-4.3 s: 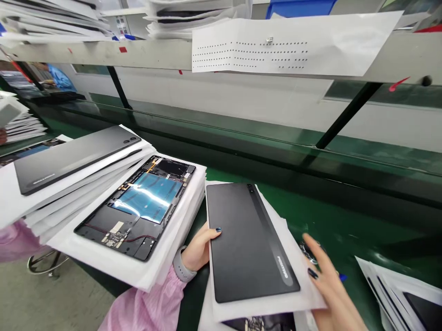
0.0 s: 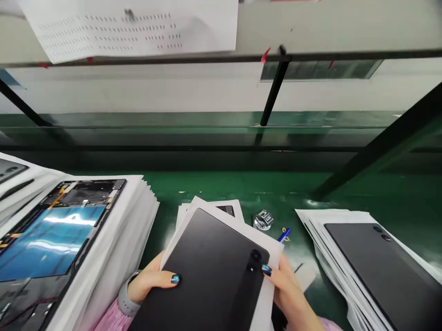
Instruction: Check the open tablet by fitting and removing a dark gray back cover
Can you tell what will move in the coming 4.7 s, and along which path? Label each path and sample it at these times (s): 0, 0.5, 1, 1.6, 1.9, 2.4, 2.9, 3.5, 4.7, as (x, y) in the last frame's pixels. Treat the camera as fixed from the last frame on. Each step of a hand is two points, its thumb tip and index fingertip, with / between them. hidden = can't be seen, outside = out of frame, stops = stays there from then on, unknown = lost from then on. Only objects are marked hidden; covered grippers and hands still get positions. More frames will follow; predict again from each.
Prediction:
dark gray tablet back cover with blue inner film: (202, 285) (202, 286) (201, 289) (201, 288) (198, 263) (203, 234) (217, 240) (196, 243) (205, 262)
white foam sheet: (207, 279) (206, 280) (205, 283) (205, 283) (197, 265) (199, 245) (183, 267) (192, 250) (207, 264)
left hand: (177, 279)/(193, 251) (178, 281)/(193, 253) (180, 277)/(193, 252) (181, 275)/(194, 251) (175, 239)/(188, 231) (174, 239)/(187, 229) (167, 236)/(194, 237) (168, 239)/(183, 241) (175, 252)/(182, 261)
right hand: (262, 261)/(255, 246) (261, 264)/(254, 250) (256, 254)/(249, 241) (253, 250)/(246, 241) (249, 248)/(251, 243) (242, 255)/(233, 237) (229, 291)/(209, 285) (217, 290)/(207, 290) (234, 254)/(232, 244)

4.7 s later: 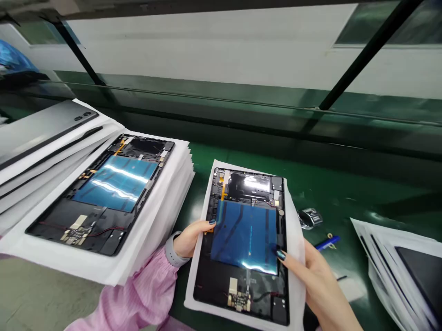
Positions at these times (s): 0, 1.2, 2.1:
left hand: (217, 223)/(221, 233) (217, 225)/(221, 240) (213, 205)/(228, 206)
right hand: (281, 244)/(273, 232) (274, 265)/(272, 246) (275, 249)/(266, 239)

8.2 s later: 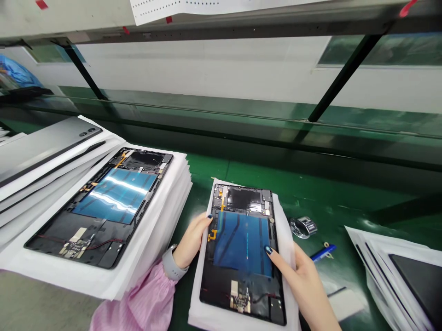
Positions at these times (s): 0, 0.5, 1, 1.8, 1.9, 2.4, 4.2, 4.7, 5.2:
white foam sheet: (244, 252) (244, 259) (243, 261) (243, 261) (243, 261) (243, 261) hidden hidden hidden
dark gray tablet back cover with blue inner film: (420, 288) (420, 288) (420, 288) (420, 288) (420, 288) outside (236, 239) (237, 247) (250, 260)
white foam sheet: (407, 281) (407, 281) (407, 281) (407, 281) (407, 281) outside (239, 234) (234, 245) (244, 261)
left hand: (214, 218)/(220, 210) (216, 213)/(220, 202) (213, 217)/(215, 203) (214, 222)/(214, 220) (215, 224)/(215, 221) (218, 224)/(217, 224) (199, 221)/(211, 221) (201, 208)/(230, 217) (212, 225)/(222, 229)
right hand: (270, 247)/(266, 238) (272, 243)/(274, 233) (302, 239)/(307, 221) (420, 294)/(421, 270) outside outside unknown

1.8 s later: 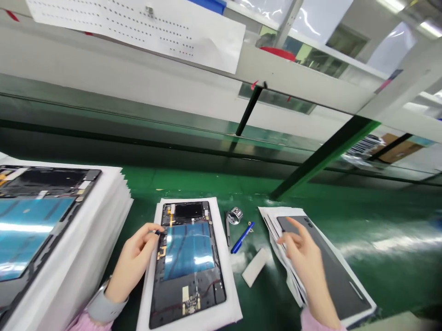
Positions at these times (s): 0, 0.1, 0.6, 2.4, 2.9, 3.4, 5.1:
dark gray tablet back cover with blue inner film: (323, 266) (323, 266) (321, 264) (175, 245) (176, 251) (187, 255) (185, 251)
white foam sheet: (321, 265) (321, 265) (320, 264) (179, 238) (175, 250) (184, 258) (187, 257)
left hand: (158, 234)/(159, 233) (159, 236)/(160, 234) (162, 234)/(163, 236) (140, 238)/(155, 234) (141, 223)/(175, 224) (156, 238)/(167, 238) (156, 241)/(162, 245)
right hand: (284, 234)/(286, 221) (320, 253)/(323, 248) (359, 301)/(367, 317) unknown

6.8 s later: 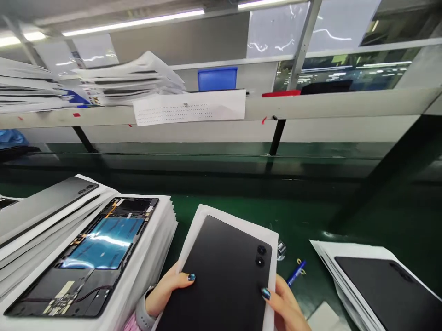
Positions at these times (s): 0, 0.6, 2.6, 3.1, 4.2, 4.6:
dark gray tablet back cover with blue inner film: (220, 287) (216, 298) (208, 268) (210, 269) (214, 268) (220, 271)
white foam sheet: (222, 279) (220, 293) (203, 272) (204, 276) (211, 275) (215, 273)
left hand: (195, 276)/(204, 260) (190, 293)/(196, 283) (189, 252)/(203, 257) (192, 262)/(193, 258) (184, 248)/(204, 245) (186, 252)/(204, 251)
right hand: (267, 286)/(256, 271) (262, 277)/(258, 270) outside/(190, 315) outside/(210, 329) (242, 271)/(240, 270) (248, 281)/(247, 282)

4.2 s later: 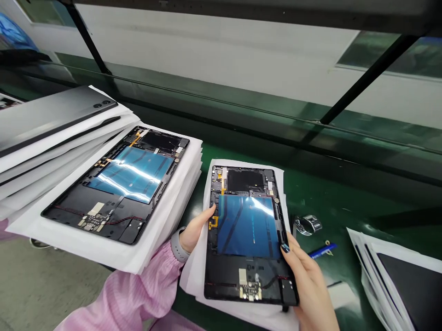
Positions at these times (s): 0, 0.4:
right hand: (282, 243)/(272, 236) (282, 250)/(274, 247)

